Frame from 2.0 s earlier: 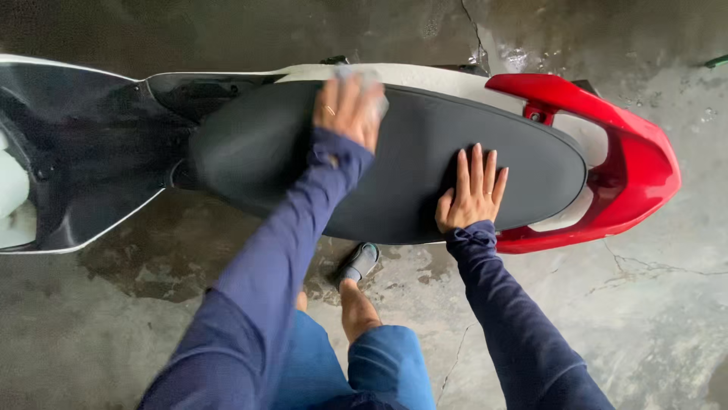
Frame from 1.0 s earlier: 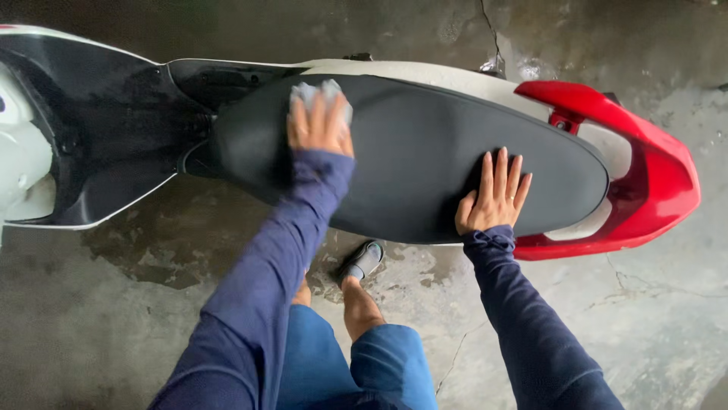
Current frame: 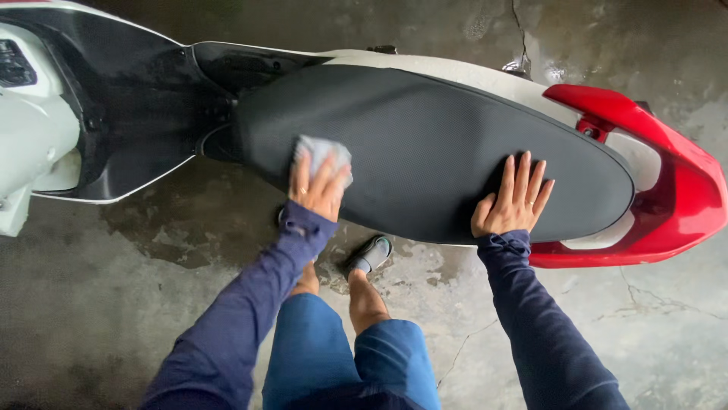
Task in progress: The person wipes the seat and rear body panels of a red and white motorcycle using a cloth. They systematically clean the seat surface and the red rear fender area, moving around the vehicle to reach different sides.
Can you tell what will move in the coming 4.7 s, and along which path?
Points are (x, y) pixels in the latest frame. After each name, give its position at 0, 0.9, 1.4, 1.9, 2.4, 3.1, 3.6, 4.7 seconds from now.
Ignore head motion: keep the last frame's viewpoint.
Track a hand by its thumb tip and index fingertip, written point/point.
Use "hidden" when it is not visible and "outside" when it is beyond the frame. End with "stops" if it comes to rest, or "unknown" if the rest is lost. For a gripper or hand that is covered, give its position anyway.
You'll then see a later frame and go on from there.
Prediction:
small grey cloth: (323, 163) (385, 199) (391, 165) (459, 172) (433, 73) (417, 112) (380, 88) (282, 123)
left hand: (341, 185)/(349, 167) (399, 221)/(408, 204) (414, 187)/(412, 157) (471, 201)/(486, 179) (450, 95)/(451, 58) (428, 144)/(443, 120) (401, 107)/(405, 75) (305, 142)/(302, 113)

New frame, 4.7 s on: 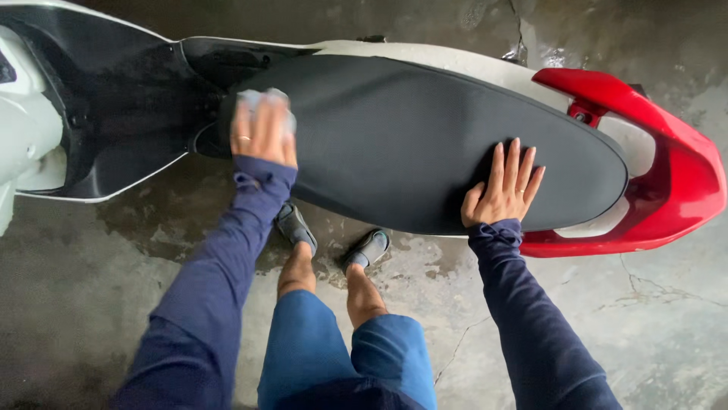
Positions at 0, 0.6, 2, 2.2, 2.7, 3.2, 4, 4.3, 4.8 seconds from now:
small grey cloth: (265, 115) (315, 138) (447, 131) (442, 82) (420, 91) (392, 83) (333, 88) (319, 97) (303, 125)
left hand: (289, 134)/(285, 104) (341, 159)/(338, 131) (461, 162)/(475, 137) (455, 112)/(466, 69) (434, 124)/(446, 91) (411, 109)/(416, 72) (356, 109)/(348, 70) (342, 118)/(337, 83) (321, 135)/(327, 113)

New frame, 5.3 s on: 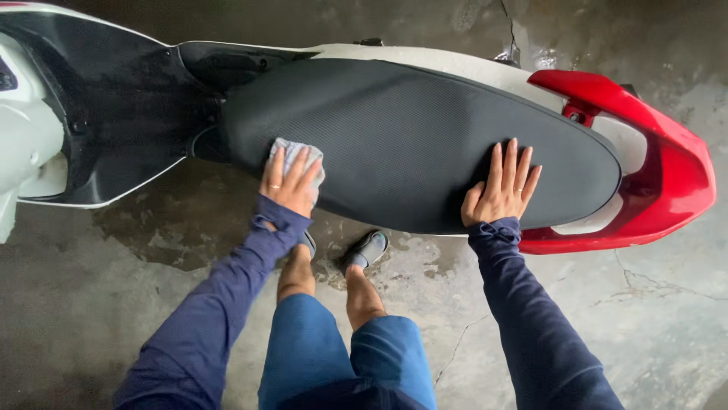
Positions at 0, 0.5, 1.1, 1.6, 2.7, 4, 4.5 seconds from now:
small grey cloth: (296, 165) (346, 171) (458, 151) (473, 162) (499, 96) (599, 159) (576, 204)
left hand: (312, 184)/(320, 160) (362, 171)/(367, 156) (484, 176)/(480, 138) (378, 168)/(385, 132) stops
right hand: (480, 187)/(498, 144) (479, 185)/(497, 143) (496, 183)/(510, 146) (443, 182)/(441, 153) (469, 112)/(478, 75) (569, 167)/(596, 139) (551, 207)/(575, 185)

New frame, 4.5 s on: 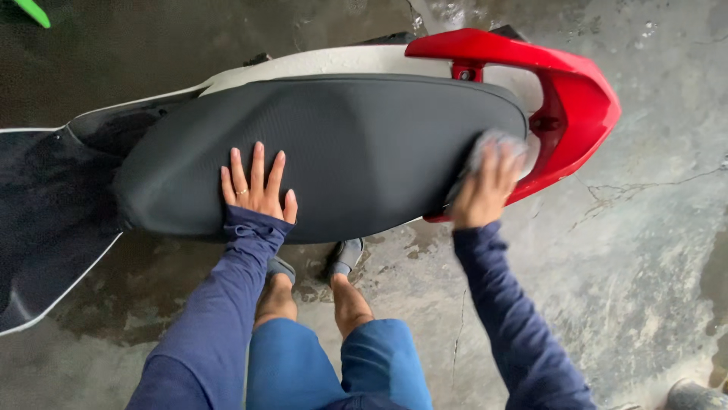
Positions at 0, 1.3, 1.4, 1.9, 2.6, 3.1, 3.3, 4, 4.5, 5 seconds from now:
small grey cloth: (494, 161) (421, 131) (375, 169) (361, 88) (357, 155) (426, 155) (418, 190) (496, 98) (386, 103) (341, 105)
right hand: (474, 170)/(486, 143) (398, 152)/(402, 119) (357, 195)/(348, 170) (344, 113)/(338, 77) (343, 185)/(329, 158) (412, 175)/(409, 147) (404, 208)/(399, 181) (476, 109)/(488, 76) (364, 125)/(362, 92) (326, 136)/(311, 107)

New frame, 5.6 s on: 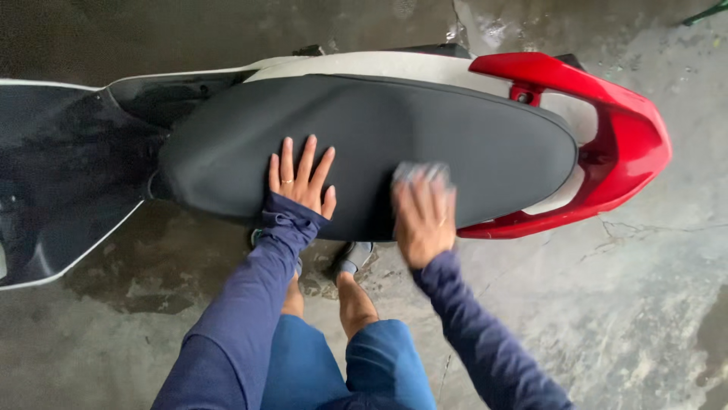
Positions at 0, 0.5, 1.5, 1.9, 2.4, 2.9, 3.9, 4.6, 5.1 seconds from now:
small grey cloth: (421, 186) (516, 165) (546, 138) (587, 121) (589, 100) (558, 98) (449, 80) (443, 83) (506, 99)
left hand: (332, 188)/(335, 149) (332, 186)/(335, 147) (394, 200)/(378, 174) (461, 196)/(442, 172) (502, 188)/(476, 171) (522, 184)/(494, 175) (518, 182)/(488, 184) stops
right hand: (401, 209)/(398, 184) (494, 173)/(513, 145) (535, 158)/(536, 133) (576, 137)/(576, 114) (585, 117)/(574, 101) (555, 123)/(537, 114) (464, 102)/(431, 87) (448, 97)/(425, 83) (512, 123)/(487, 105)

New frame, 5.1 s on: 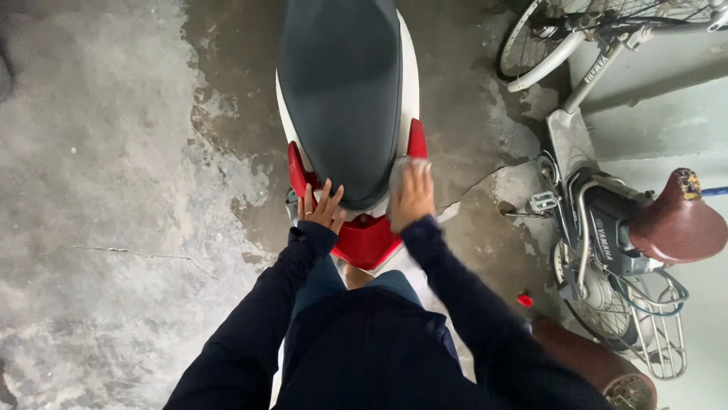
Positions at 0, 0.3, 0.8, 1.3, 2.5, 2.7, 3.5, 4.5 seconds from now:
small grey cloth: (406, 178) (405, 189) (376, 230) (366, 231) (410, 174) (410, 180) (417, 130) (397, 221)
right hand: (390, 190)/(401, 162) (389, 204)/(396, 176) (359, 247)/(358, 221) (349, 246)/(351, 223) (410, 170)/(416, 151) (394, 185)/(405, 166) (400, 137)/(404, 125) (381, 231)/(383, 207)

